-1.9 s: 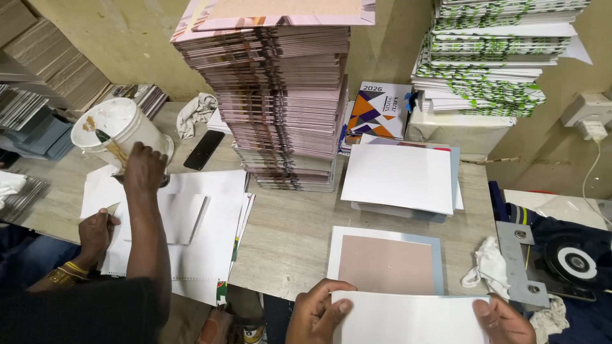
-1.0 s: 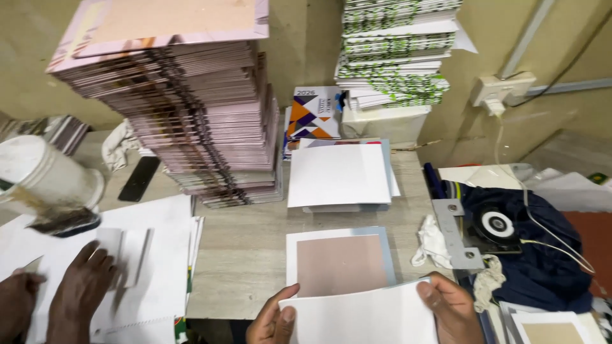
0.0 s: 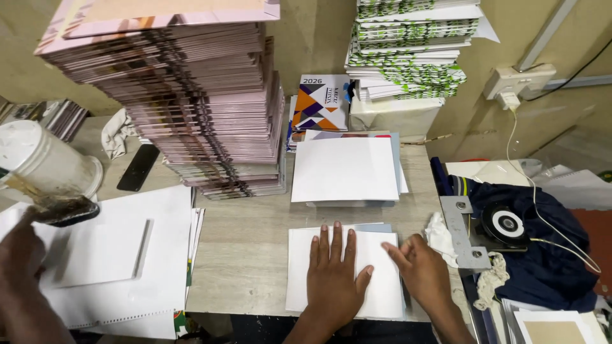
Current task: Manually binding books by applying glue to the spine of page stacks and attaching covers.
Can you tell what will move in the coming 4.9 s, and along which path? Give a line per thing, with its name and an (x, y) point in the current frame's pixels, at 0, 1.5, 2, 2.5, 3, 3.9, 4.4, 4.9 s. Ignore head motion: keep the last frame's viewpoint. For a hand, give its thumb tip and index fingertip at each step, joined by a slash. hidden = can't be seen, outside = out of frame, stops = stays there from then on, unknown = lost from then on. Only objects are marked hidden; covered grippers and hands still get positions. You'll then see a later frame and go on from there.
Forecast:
white wiping rag: (441, 237) (292, 217) (262, 269) (338, 258) (303, 294) (294, 289) (303, 216) (398, 260)
left hand: (371, 267)/(351, 230) (389, 305)/(393, 293) (386, 335)/(397, 306) (310, 243)/(307, 218) (298, 238)/(305, 225) (296, 234)/(306, 224) (295, 238)/(302, 222) (293, 233)/(302, 224)
right hand: (384, 247)/(402, 260) (288, 232)/(303, 232) (271, 251)/(286, 256) (360, 253)/(368, 255) (312, 314)/(325, 320) (297, 304)/(309, 312) (314, 232)/(316, 236) (413, 251)/(421, 259)

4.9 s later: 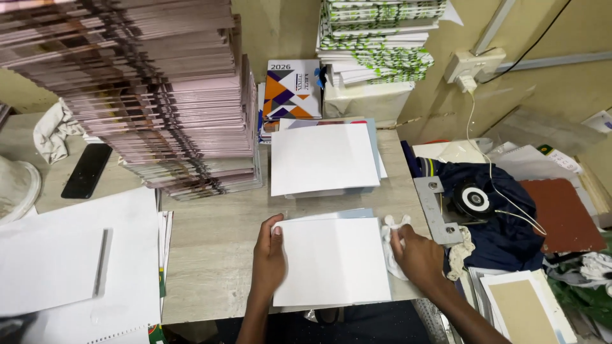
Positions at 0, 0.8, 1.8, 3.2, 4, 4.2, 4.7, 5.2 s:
white-lined printed cover board: (331, 261) (331, 266) (328, 162) hidden hidden hidden hidden hidden
stack of lined printed covers: (324, 159) (324, 159) hidden (345, 233) (341, 241) (347, 245) (353, 231) (332, 149)
white wiping rag: (393, 245) (392, 258) stops
left hand: (276, 228)/(283, 218) (289, 243)/(257, 215) (283, 179)/(269, 167) (303, 251)/(291, 242) (296, 261)/(288, 249) (301, 265)/(292, 256) (306, 230)/(276, 202) (318, 122)/(291, 111)
right hand: (393, 233)/(401, 240) (382, 244)/(382, 231) (375, 160)/(374, 160) (373, 235)/(384, 226) (365, 240)/(382, 226) (372, 244)/(391, 240) (428, 214)/(403, 229) (365, 106)/(371, 144)

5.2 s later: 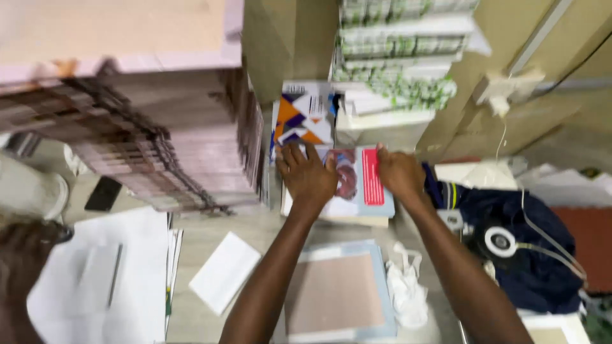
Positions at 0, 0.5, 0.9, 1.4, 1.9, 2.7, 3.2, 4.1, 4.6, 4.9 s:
white wiping rag: (406, 290) (406, 290) (412, 287) (412, 266) (419, 271) stops
blue-edged cover with pinkish board: (335, 292) (335, 292) (335, 292) (335, 292) (335, 292) (335, 292) (335, 292) (335, 292) (339, 304) (336, 307)
white lining sheet: (225, 272) (225, 272) (225, 272) (224, 273) (226, 313) (318, 335) outside (336, 307) (338, 314) (337, 316)
left hand: (330, 155)/(303, 141) (336, 156)/(310, 143) (350, 194)/(337, 161) (253, 276)/(233, 257) (232, 316)/(224, 287) outside/(310, 323) outside (276, 284)/(271, 271) (293, 287)/(276, 266) (294, 291)/(279, 270)
right hand: (380, 142)/(386, 180) (406, 235)/(408, 261) (405, 282)/(409, 272) (414, 251)/(431, 239) (370, 307)/(369, 288) (346, 321)/(347, 318) outside (376, 260)/(379, 255) (378, 267)/(384, 252) (383, 286)/(387, 269)

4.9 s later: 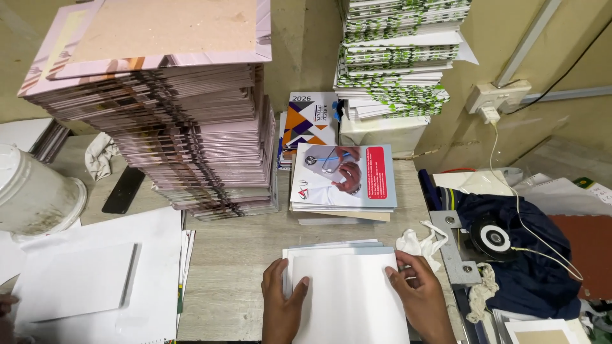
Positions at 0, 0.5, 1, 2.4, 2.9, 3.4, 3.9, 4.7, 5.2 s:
white wiping rag: (421, 247) (421, 247) (421, 247) (421, 247) (421, 247) (421, 247) (407, 242) (275, 248) (341, 251)
blue-edged cover with pinkish board: (344, 294) (345, 313) (353, 320) (362, 331) (353, 323) (344, 287) (343, 285) (333, 284) (332, 284)
white lining sheet: (346, 300) (347, 318) (354, 321) (362, 332) (354, 324) (344, 284) (342, 285) (328, 284) (327, 284)
left hand: (305, 279)/(289, 261) (293, 293)/(282, 271) (291, 301)/(291, 290) (299, 302)/(304, 300) (279, 285)/(283, 269) (370, 280)/(352, 246) outside/(390, 293) (393, 337)/(391, 301) (323, 271)/(311, 240)
right hand: (389, 270)/(392, 255) (397, 278)/(410, 289) (411, 279)/(416, 289) (416, 287)/(431, 302) (406, 279)/(411, 290) (383, 316)/(414, 330) (405, 244)/(413, 242) (275, 261)/(286, 258) (350, 243)/(363, 246)

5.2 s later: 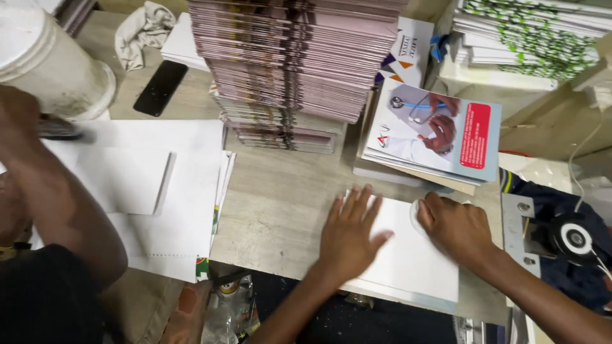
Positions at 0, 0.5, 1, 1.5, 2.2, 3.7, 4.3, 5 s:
white wiping rag: (421, 214) (364, 280) (455, 284) (454, 214) (510, 287) (570, 294) stops
blue-edged cover with pinkish board: (400, 247) (401, 248) (396, 248) (398, 249) (407, 276) (381, 264) (420, 258) (443, 132)
white lining sheet: (400, 247) (401, 248) (396, 248) (398, 249) (407, 276) (381, 264) (420, 258) (443, 132)
stack of blue-edged covers with tan boards: outside outside outside outside outside outside outside (489, 297)
left hand: (393, 230)/(380, 194) (372, 206)/(361, 186) (355, 214)/(349, 199) (364, 219)/(351, 198) (370, 242)/(343, 213) (315, 238)/(312, 239) (329, 229)/(335, 217) (345, 250)/(331, 227)
right hand: (422, 206)/(433, 213) (333, 276)/(343, 284) (383, 266)/(391, 280) (437, 203)/(445, 209) (481, 261)/(485, 277) (509, 266)/(528, 272) (497, 268)/(473, 253) (540, 163)/(525, 160)

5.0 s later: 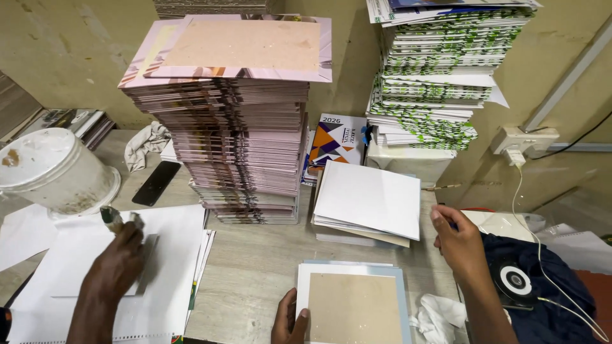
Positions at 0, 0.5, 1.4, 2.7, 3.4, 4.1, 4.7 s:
white lining sheet: hidden hidden hidden hidden (259, 284) (260, 280) (271, 279)
left hand: (305, 311)/(295, 291) (311, 288)/(305, 280) (151, 326)/(192, 295) (269, 275)/(282, 274) (95, 226)/(79, 222) (281, 272)/(260, 257) (185, 272)/(183, 251)
right hand: (434, 215)/(429, 214) (392, 295)/(402, 280) unknown

